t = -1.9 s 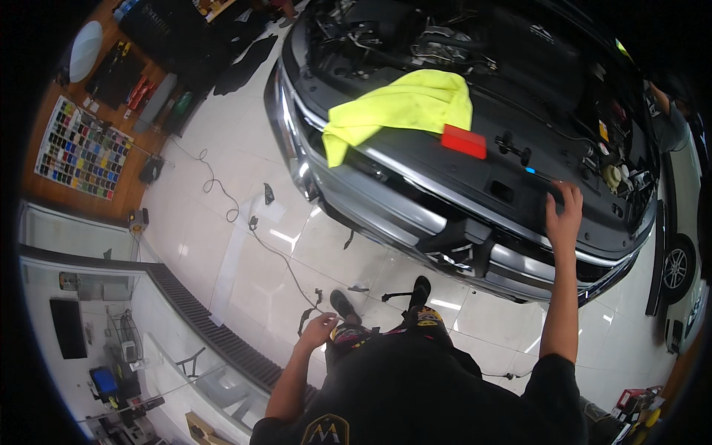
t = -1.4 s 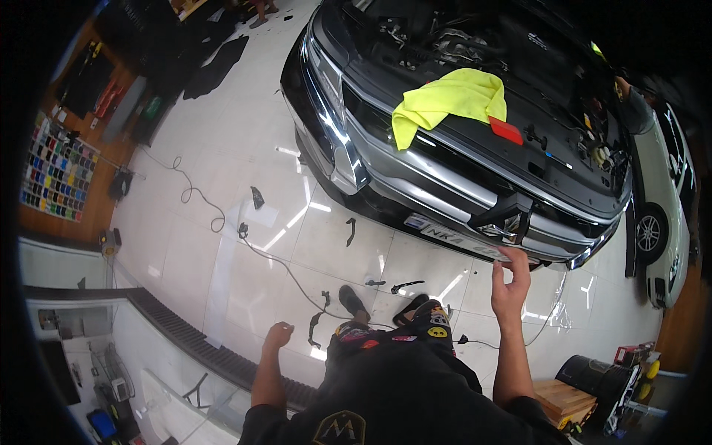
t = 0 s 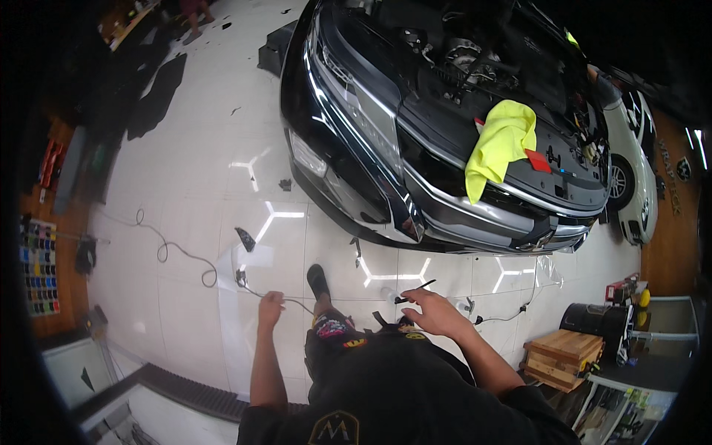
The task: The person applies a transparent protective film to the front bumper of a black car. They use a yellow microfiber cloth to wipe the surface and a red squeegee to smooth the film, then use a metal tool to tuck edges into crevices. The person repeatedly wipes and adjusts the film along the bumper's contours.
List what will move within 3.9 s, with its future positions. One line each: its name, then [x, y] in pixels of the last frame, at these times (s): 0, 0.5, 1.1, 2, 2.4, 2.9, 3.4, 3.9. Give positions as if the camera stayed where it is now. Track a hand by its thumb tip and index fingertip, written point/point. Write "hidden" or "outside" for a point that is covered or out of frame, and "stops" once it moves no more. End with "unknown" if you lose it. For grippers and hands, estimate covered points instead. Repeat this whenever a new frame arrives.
left hand: [279, 295]/[283, 295] [255, 285]/[256, 282] [381, 154]/[391, 152] [447, 107]/[442, 97] [577, 196]/[581, 188] [599, 213]/[599, 209] [596, 214]/[596, 208] [593, 210]/[596, 205]
right hand: [406, 311]/[405, 295] [400, 314]/[407, 302] [427, 311]/[431, 303] [452, 338]/[450, 338] [531, 299]/[529, 298] [569, 306]/[566, 306] [595, 227]/[595, 224] [599, 219]/[598, 207]

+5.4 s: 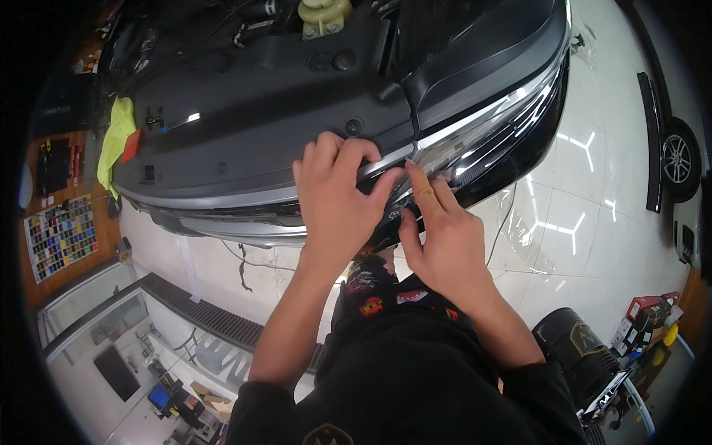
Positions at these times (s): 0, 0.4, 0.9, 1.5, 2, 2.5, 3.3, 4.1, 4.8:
left hand: [394, 176]/[373, 160] [404, 169]/[380, 155] [392, 170]/[376, 155] [382, 183]/[400, 162] [360, 187]/[379, 169] [354, 194]/[375, 171] [378, 182]/[339, 198] [383, 180]/[347, 200] [380, 178]/[344, 169]
right hand: [410, 214]/[413, 165] [443, 184]/[424, 154] [441, 179]/[412, 157] [478, 195]/[456, 185] [478, 207]/[454, 190] stops

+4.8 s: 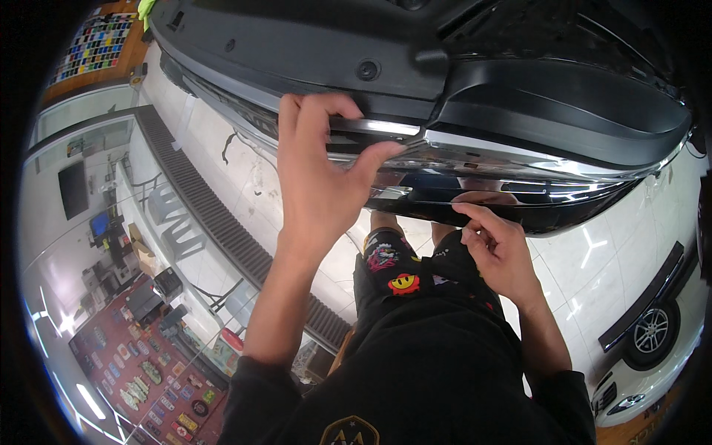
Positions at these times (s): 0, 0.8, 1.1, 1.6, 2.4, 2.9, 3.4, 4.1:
left hand: [389, 148]/[356, 115] [374, 152]/[356, 139] [374, 142]/[360, 132] [375, 147]/[356, 131] [301, 213]/[301, 232] [182, 226]/[176, 215] [149, 254]/[147, 249] [186, 296]/[188, 293]
right hand: [469, 236]/[458, 207] [467, 238]/[457, 209] [465, 238]/[457, 209] [468, 237]/[459, 208] [478, 243]/[467, 223] [198, 435]/[226, 427] [153, 395]/[174, 392] [179, 429]/[194, 407]

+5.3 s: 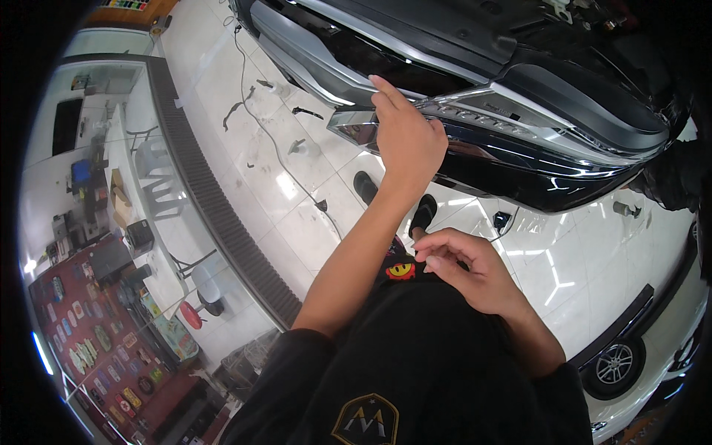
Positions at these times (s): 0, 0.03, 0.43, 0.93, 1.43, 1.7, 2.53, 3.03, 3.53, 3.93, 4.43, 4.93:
left hand: [431, 121]/[369, 80] [431, 121]/[369, 80] [437, 119]/[374, 83] [439, 119]/[379, 83] [443, 115]/[379, 87] [446, 113]/[379, 86] [405, 132]/[364, 103] [441, 123]/[382, 86] [441, 114]/[383, 89] [411, 134]/[364, 98] [433, 106]/[384, 82] [419, 115]/[373, 82]
right hand: [431, 263]/[420, 250] [429, 264]/[418, 250] [414, 277]/[402, 260] [418, 273]/[407, 255] [422, 272]/[412, 257] [424, 272]/[414, 256] [425, 274]/[413, 256] [432, 267]/[420, 247] [431, 265]/[418, 246] [428, 271]/[415, 247] [430, 278]/[417, 254] [423, 275]/[407, 253]

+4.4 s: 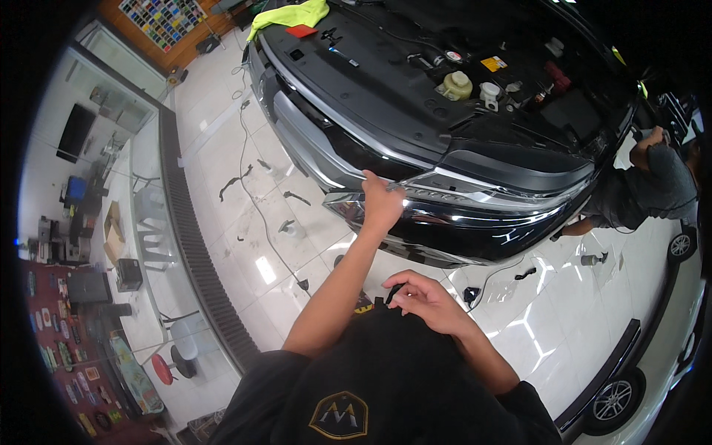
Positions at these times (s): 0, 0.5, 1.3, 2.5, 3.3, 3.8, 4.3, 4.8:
yellow microfiber cloth: [290, 16] [290, 16] [290, 16] [290, 16] [294, 12] outside [314, 6] [314, 6]
left hand: [399, 189]/[365, 172] [389, 196]/[357, 172] [284, 275]/[285, 278] [272, 73]/[280, 64] [292, 19]/[290, 11] outside [266, 14]/[272, 9] [275, 59]/[271, 46]
right hand: [397, 300]/[387, 286] [392, 300]/[380, 287] [317, 223]/[322, 227] [332, 110]/[332, 92] [324, 94]/[331, 79] [312, 51]/[318, 36] [318, 58]/[321, 44] [306, 57]/[309, 45]

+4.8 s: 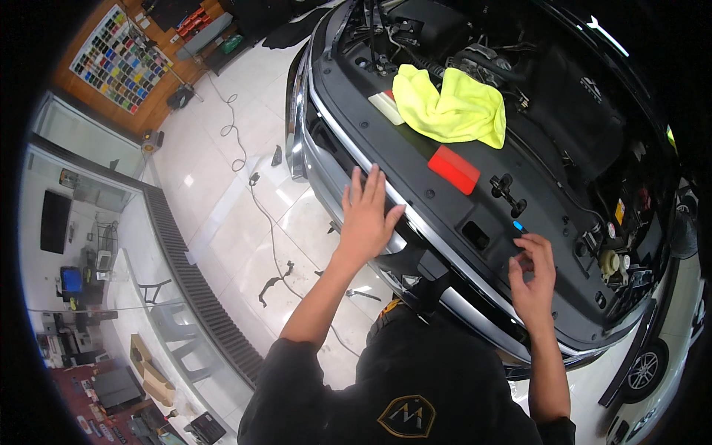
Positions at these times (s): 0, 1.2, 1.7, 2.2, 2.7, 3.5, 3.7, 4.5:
yellow microfiber cloth: [451, 107] [571, 172] [559, 357] [571, 393] [572, 388] [565, 394] [553, 367] [567, 360]
left hand: [401, 208]/[377, 174] [518, 98]/[524, 92] [484, 354]/[481, 319] [553, 391]/[574, 375] [551, 394]/[558, 388] [567, 388]/[582, 378] [537, 385]/[557, 356] [543, 383]/[556, 357]
right hand: [515, 264]/[518, 243] [555, 226]/[570, 188] [579, 380]/[577, 327] [561, 405]/[575, 393] [555, 407]/[585, 381] [565, 392]/[566, 387] [560, 360]/[550, 361] [575, 356]/[565, 358]

